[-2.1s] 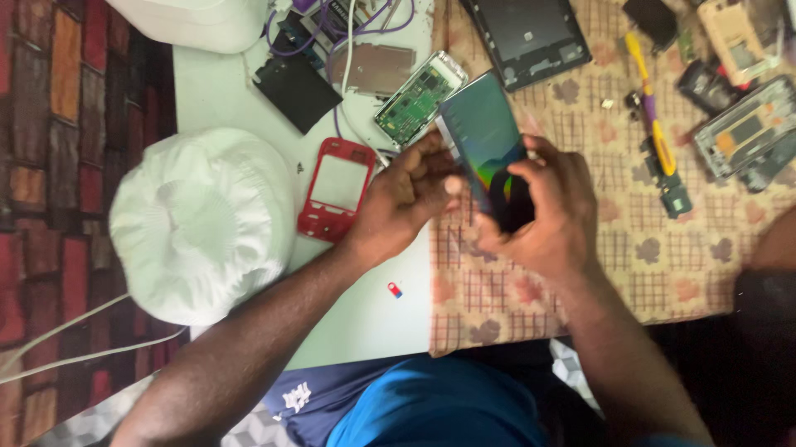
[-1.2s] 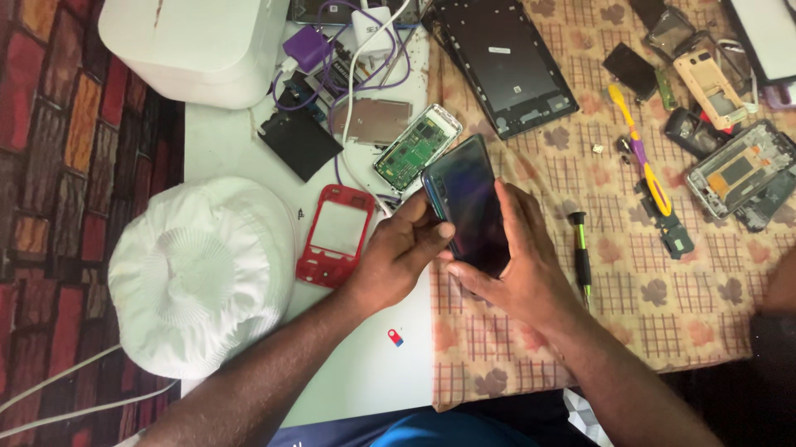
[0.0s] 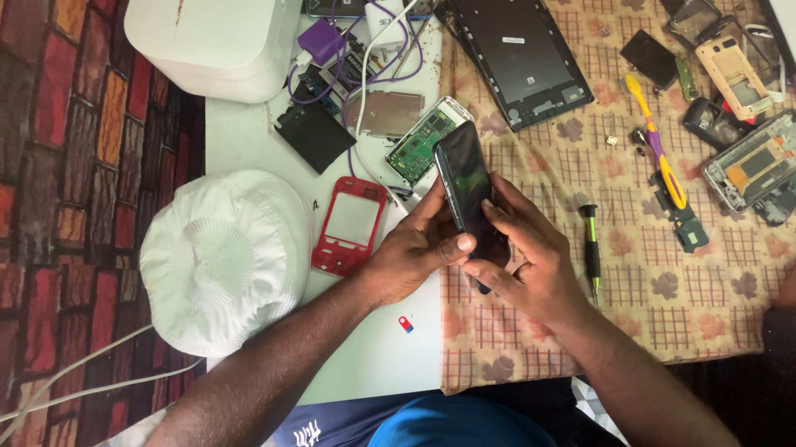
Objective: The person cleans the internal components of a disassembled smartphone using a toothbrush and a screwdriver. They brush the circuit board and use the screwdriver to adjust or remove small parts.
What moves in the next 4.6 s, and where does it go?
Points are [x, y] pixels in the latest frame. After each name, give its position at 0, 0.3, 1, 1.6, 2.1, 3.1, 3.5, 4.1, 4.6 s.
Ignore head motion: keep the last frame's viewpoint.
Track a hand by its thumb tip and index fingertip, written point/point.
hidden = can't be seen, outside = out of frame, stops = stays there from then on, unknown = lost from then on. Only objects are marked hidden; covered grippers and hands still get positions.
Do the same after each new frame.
dark smartphone body: [470, 201] [472, 199] [495, 240] [495, 249] [493, 248] [497, 247] [498, 247] [507, 227] [477, 191]
iridescent blue phone back cover: [473, 199] [473, 198] [496, 240] [496, 249] [494, 247] [499, 247] [499, 246] [510, 225] [479, 191]
left hand: [469, 240]/[454, 163] [471, 241]/[461, 168] [475, 266]/[487, 203] [484, 262]/[495, 218] [476, 267]/[487, 217] [484, 252]/[486, 245] [485, 259]/[494, 233] [484, 262]/[498, 249] [466, 230]/[480, 211]
right hand: [466, 266]/[483, 206] [462, 268]/[482, 207] [538, 200]/[527, 203] [541, 192]/[529, 199] [538, 196]/[521, 194] [546, 192]/[523, 200] [550, 189]/[521, 194] [575, 185]/[525, 180] [520, 206]/[501, 200]

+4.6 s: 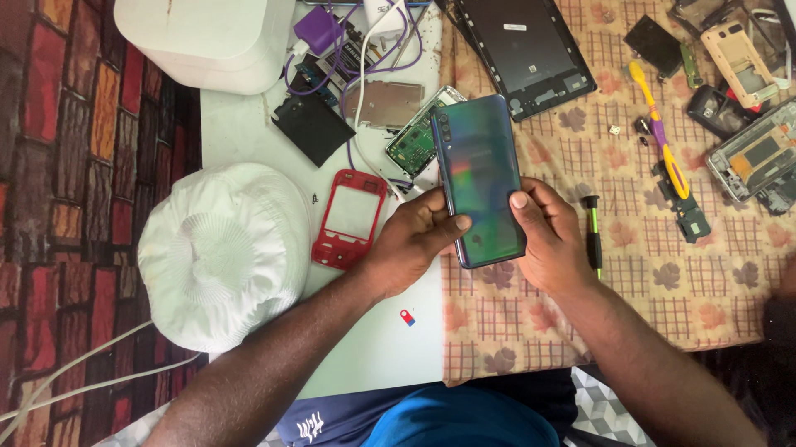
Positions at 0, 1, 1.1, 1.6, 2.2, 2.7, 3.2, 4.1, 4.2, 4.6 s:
dark smartphone body: [478, 181] [477, 183] [476, 183] [478, 185] [471, 185] [464, 181] [453, 180] stops
iridescent blue phone back cover: [480, 181] [480, 184] [479, 184] [483, 186] [570, 139] [511, 218] stops
left hand: [466, 221]/[481, 202] [464, 230]/[476, 196] [466, 228]/[478, 197] [465, 221]/[477, 203] [459, 210]/[470, 201] [448, 200]/[459, 189] [432, 195]/[448, 176] [443, 203]/[449, 173] [444, 202]/[450, 174] [447, 208]/[449, 175]
right hand: [522, 196]/[502, 190] [514, 204]/[499, 175] [511, 204]/[498, 175] [502, 208]/[500, 172] [565, 170]/[615, 120] [514, 204]/[521, 189] [645, 192]/[641, 188] [616, 243]/[619, 230] [613, 245]/[616, 231] [615, 230]/[623, 210]

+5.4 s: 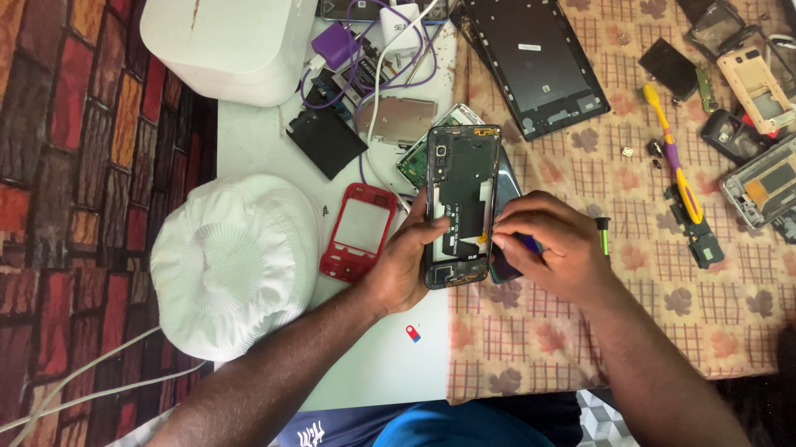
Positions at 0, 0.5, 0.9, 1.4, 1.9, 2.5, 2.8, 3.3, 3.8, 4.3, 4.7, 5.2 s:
dark smartphone body: [460, 206] [467, 213] [467, 218] [463, 215] [465, 223] [469, 226] [479, 237] [478, 236] [468, 223] [432, 197] [413, 188] [435, 200]
yellow and purple toothbrush: [672, 154] [672, 154] [672, 154] [672, 154] [666, 150] [592, 187] [570, 188] [573, 187] [591, 186] [639, 156] [636, 172] [636, 172]
left hand: [445, 223]/[453, 181] [450, 226]/[465, 192] [435, 211]/[475, 206] [422, 198]/[489, 209] [462, 228]/[477, 200] [464, 231]/[478, 209] [478, 241]/[491, 218] [477, 243]/[490, 217] [465, 229]/[473, 196] [434, 195]/[437, 171] [417, 188]/[415, 164] [435, 196]/[440, 173]
right hand: [494, 240]/[500, 229] [481, 253]/[489, 241] [482, 256]/[489, 245] [569, 194]/[575, 189] [666, 167]/[672, 157] [572, 189]/[577, 169] [555, 194]/[563, 170] [564, 191]/[569, 170] [591, 183]/[590, 170] [630, 162]/[645, 163] [499, 220]/[529, 177] [515, 233]/[532, 178]

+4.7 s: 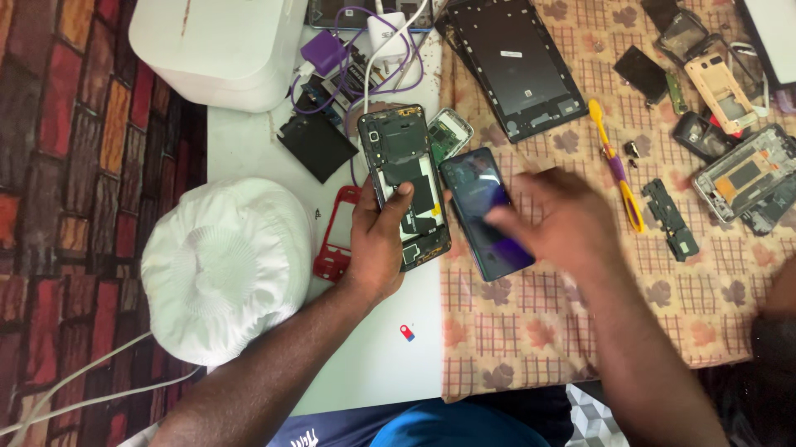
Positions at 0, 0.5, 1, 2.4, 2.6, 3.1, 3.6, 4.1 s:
dark smartphone body: [404, 187] [427, 200] [455, 228] [479, 244] [480, 247] [477, 242] [433, 200] [468, 177]
iridescent blue phone back cover: [488, 214] [509, 208] [481, 230] [480, 250] [481, 252] [478, 248] [436, 207] [475, 185]
left hand: [408, 188]/[406, 164] [425, 195]/[430, 173] [448, 223]/[459, 201] [459, 230]/[477, 226] [461, 231]/[480, 229] [455, 229]/[477, 230] [419, 197]/[433, 196] [477, 223]/[487, 199]
right hand: [489, 219]/[517, 177] [504, 232]/[520, 177] [462, 251]/[478, 202] [531, 195]/[510, 196] [533, 194]/[511, 198] [528, 190]/[503, 223] [453, 284]/[479, 192] [474, 254]/[514, 176]

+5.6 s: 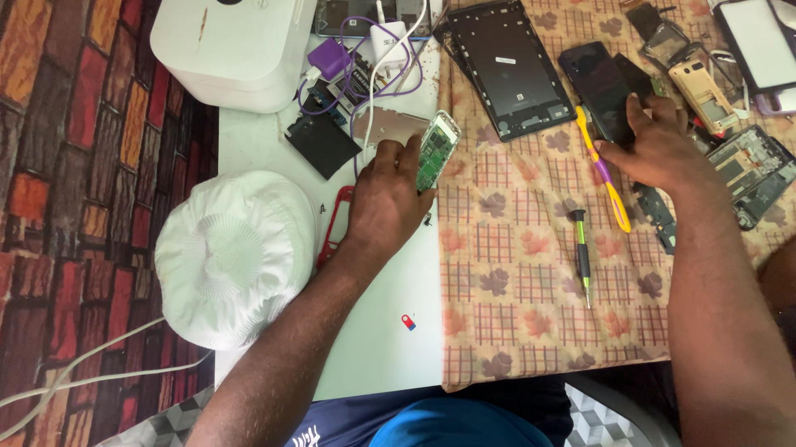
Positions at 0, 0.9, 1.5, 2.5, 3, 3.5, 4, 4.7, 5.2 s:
yellow and purple toothbrush: [602, 169] [580, 181] [603, 167] [534, 197] [529, 198] [529, 205] [522, 219] [517, 219] [528, 185]
white phone frame with green circuit board: [434, 153] [431, 155] [448, 173] [494, 187] [485, 185] [482, 181] [474, 188] [433, 161] [443, 164]
left hand: [430, 195]/[415, 137] [438, 190]/[412, 143] [448, 188]/[436, 154] [476, 220]/[470, 201] [482, 234]/[482, 216] [479, 224]/[478, 202] [475, 218]/[477, 205] [438, 187]/[444, 162] [451, 198]/[449, 169]
right hand: [599, 151]/[635, 101] [564, 172]/[587, 165] [612, 155]/[611, 150] [499, 205]/[501, 185] [494, 217]/[496, 195] [497, 233]/[496, 218] [490, 255]/[497, 240] [513, 241]/[493, 204] [523, 208]/[531, 189]

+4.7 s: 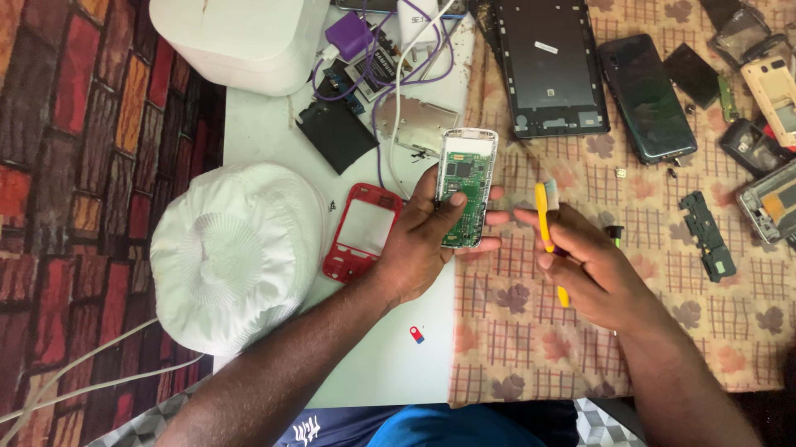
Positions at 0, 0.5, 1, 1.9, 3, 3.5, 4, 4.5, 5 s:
yellow and purple toothbrush: [551, 245] [567, 208] [560, 212] [559, 227] [553, 208] [561, 217] [561, 219] [582, 210] [561, 207]
white phone frame with green circuit board: [465, 187] [473, 194] [480, 199] [489, 210] [497, 216] [486, 207] stops
left hand: [461, 193]/[470, 164] [475, 207]/[475, 172] [482, 221]/[481, 178] [483, 220]/[494, 190] [490, 238]/[499, 201] [481, 230]/[492, 197] [480, 229]/[488, 193] stops
right hand: [540, 258]/[521, 214] [554, 222]/[565, 201] [544, 222]/[548, 195] [530, 230]/[536, 223] [528, 229]/[527, 196] [554, 227]/[554, 204] [555, 226]/[553, 215] [571, 211]/[566, 200] [550, 216]/[555, 197]

